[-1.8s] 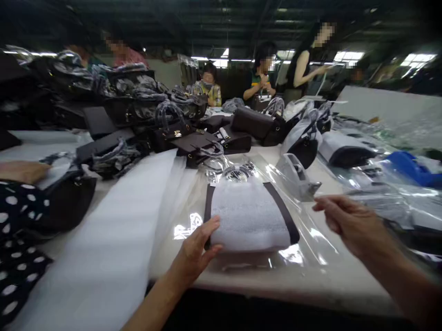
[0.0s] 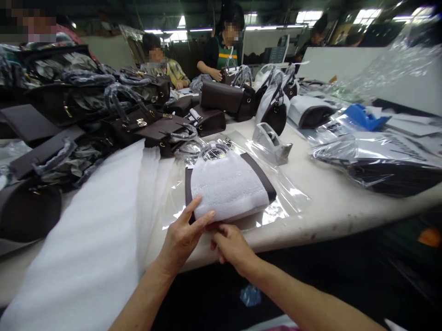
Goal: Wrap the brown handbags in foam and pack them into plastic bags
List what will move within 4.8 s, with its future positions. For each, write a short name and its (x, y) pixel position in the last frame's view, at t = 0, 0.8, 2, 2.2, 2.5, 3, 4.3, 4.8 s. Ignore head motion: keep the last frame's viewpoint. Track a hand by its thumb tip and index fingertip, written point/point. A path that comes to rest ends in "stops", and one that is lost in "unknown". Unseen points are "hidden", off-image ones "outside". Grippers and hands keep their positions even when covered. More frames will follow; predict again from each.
foam-wrapped brown handbag: (227, 188) (231, 182) (236, 181) (235, 180) (233, 179) (233, 177) (223, 179) (224, 180)
strip of clear tape: hidden hidden hidden hidden hidden hidden (278, 140) (290, 152)
left hand: (201, 224)/(212, 215) (248, 208)/(252, 199) (260, 204)/(268, 197) (260, 204)/(268, 198) (258, 206)/(267, 202) (261, 209)/(269, 201) (249, 199)/(257, 200) (244, 199)/(252, 197)
right hand: (212, 238)/(206, 233) (267, 205)/(271, 188) (271, 195)/(269, 185) (269, 192)/(268, 185) (266, 191)/(266, 188) (270, 197)/(270, 178) (279, 129)/(279, 133) (292, 148)/(292, 154)

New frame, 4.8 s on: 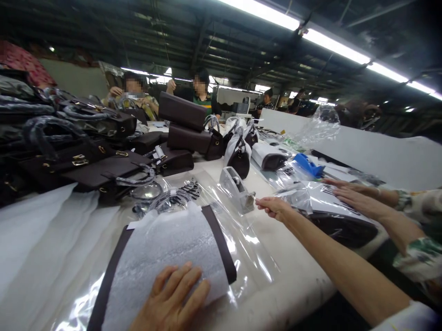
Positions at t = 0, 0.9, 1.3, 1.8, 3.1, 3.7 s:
strip of clear tape: (254, 202) (206, 308) (206, 300) (209, 308) hidden hidden
left hand: (193, 298)/(206, 288) (196, 306)/(196, 297) (196, 304)/(193, 306) (198, 305)/(210, 290) stops
right hand: (256, 199)/(256, 204) (214, 302)/(216, 315) (213, 295)/(217, 314) (212, 312)/(213, 308) (223, 330)/(211, 320) (215, 326)/outside

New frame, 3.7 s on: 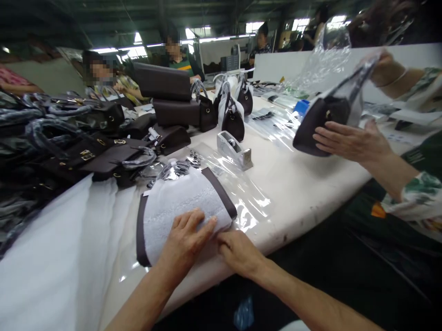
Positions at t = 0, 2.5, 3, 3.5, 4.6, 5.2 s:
foam-wrapped brown handbag: (183, 210) hidden hidden (221, 270) hidden (165, 302)
left hand: (208, 228)/(216, 220) (184, 260)/(190, 250) (178, 259)/(172, 240) (159, 297)/(175, 255) unknown

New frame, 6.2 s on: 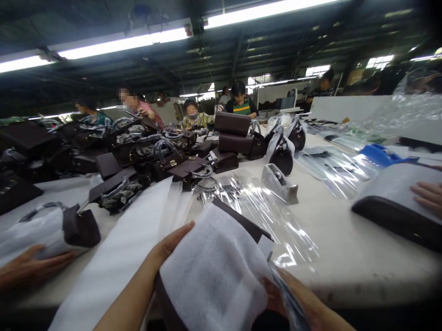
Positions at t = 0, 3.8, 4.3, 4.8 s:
foam-wrapped brown handbag: (214, 271) (245, 269) hidden hidden
clear printed plastic bag: (252, 216) (237, 215) stops
left hand: (198, 225)/(209, 237) (224, 222)/(221, 230) unknown
right hand: (263, 266)/(250, 268) (248, 249)/(237, 248) unknown

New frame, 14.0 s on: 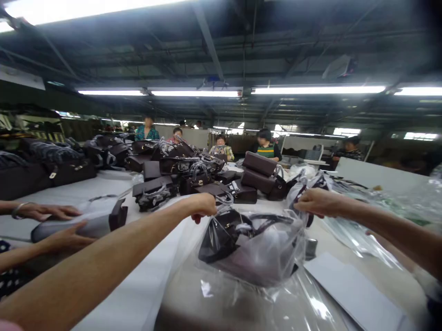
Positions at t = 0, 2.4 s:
foam-wrapped brown handbag: (250, 246) (268, 258)
clear printed plastic bag: (252, 250) (267, 258)
left hand: (220, 214)/(209, 220) (263, 289)/(264, 256)
right hand: (298, 204)/(313, 212) (266, 229)/(263, 222)

